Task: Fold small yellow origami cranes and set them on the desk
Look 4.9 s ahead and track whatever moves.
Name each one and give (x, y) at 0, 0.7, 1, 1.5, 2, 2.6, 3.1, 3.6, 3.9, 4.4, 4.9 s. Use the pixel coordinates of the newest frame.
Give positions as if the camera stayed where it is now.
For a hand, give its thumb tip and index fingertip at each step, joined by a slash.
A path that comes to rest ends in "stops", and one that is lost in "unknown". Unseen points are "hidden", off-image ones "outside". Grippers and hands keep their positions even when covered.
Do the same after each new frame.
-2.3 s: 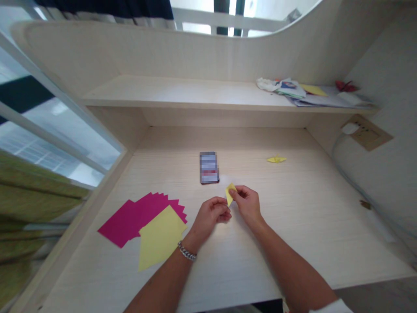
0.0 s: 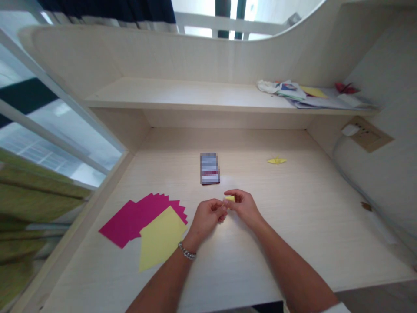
small folded yellow origami paper: (229, 199) (226, 202) (225, 201) (223, 201) (225, 198) (224, 197) (222, 198) (218, 194) (219, 194) stops
left hand: (228, 206)/(227, 212) (224, 203)/(224, 208) (223, 201)/(223, 203) (224, 201)/(224, 204) (224, 200)/(224, 198) (223, 200)/(222, 193) (224, 202)/(221, 193) (220, 198)/(220, 192) (221, 198)/(221, 192) (223, 202)/(223, 192) (222, 200)/(220, 197)

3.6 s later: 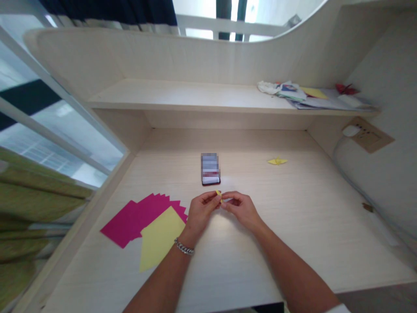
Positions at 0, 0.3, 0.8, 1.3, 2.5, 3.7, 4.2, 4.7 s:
small folded yellow origami paper: (219, 195) (219, 195) (220, 195) (222, 196) (223, 198) (225, 208) (226, 210) (221, 205)
right hand: (223, 205)/(221, 198) (224, 204)/(221, 199) (226, 200)/(223, 198) (228, 200)/(222, 195) (225, 202)/(224, 200) (225, 199)/(225, 196) (226, 199)/(231, 194) (223, 203)/(224, 200)

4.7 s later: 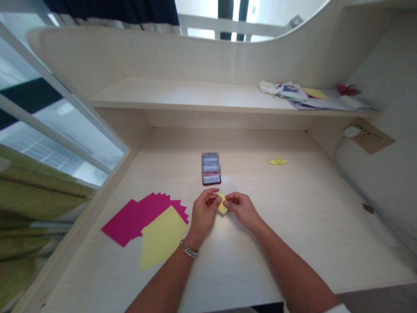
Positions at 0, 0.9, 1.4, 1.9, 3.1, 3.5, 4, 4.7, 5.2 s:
small folded yellow origami paper: (222, 204) (222, 202) (224, 199) (223, 195) (223, 199) (220, 200) (221, 204) (222, 201) (225, 193)
left hand: (222, 199)/(219, 191) (223, 199)/(223, 201) (225, 201)/(225, 195) (224, 201)/(220, 192) (221, 199)/(221, 195) (220, 196)/(221, 198) (221, 197)/(221, 196) (223, 200)/(218, 194) (224, 200)/(222, 193)
right hand: (224, 202)/(225, 200) (221, 205)/(225, 204) (227, 200)/(227, 196) (228, 198)/(227, 191) (225, 205)/(225, 203) (224, 209)/(221, 207) (222, 207)/(227, 203) (225, 200)/(228, 199) (228, 195)/(224, 193)

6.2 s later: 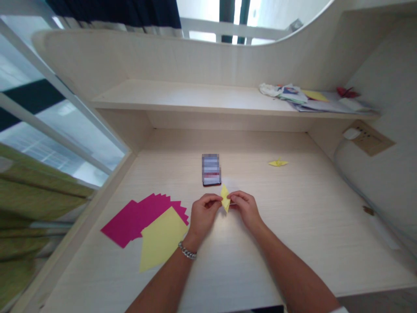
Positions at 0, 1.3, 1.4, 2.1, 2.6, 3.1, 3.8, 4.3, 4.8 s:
small folded yellow origami paper: (225, 199) (220, 201) (220, 201) (225, 203) (225, 203) (225, 205) (226, 210) stops
right hand: (231, 198)/(229, 198) (224, 207)/(227, 198) (225, 206)/(226, 198) (228, 201)/(226, 198) (228, 201)/(225, 196) (227, 203)/(225, 201) stops

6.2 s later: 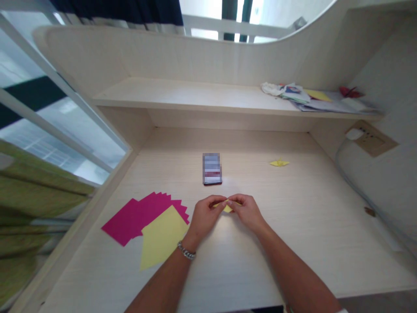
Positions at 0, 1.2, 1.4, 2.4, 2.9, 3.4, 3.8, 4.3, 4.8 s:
small folded yellow origami paper: (227, 208) (227, 211) (227, 212) (228, 201) (224, 197) (225, 202) (225, 203) (226, 208) (227, 209)
right hand: (227, 203)/(225, 203) (229, 207)/(226, 205) (229, 208)/(229, 202) (227, 202)/(228, 202) (229, 198)/(229, 194) (228, 201)/(225, 197) (228, 201)/(226, 200) (229, 206)/(226, 204) (228, 203)/(226, 203)

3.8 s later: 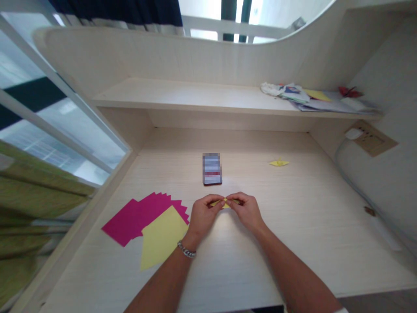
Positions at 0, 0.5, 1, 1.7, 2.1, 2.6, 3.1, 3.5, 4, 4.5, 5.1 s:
left hand: (224, 202)/(224, 200) (225, 205)/(226, 204) (225, 207)/(226, 206) (226, 207)/(222, 203) (218, 197)/(215, 194) (221, 200)/(220, 194) (222, 201)/(222, 196) (225, 204)/(226, 203) stops

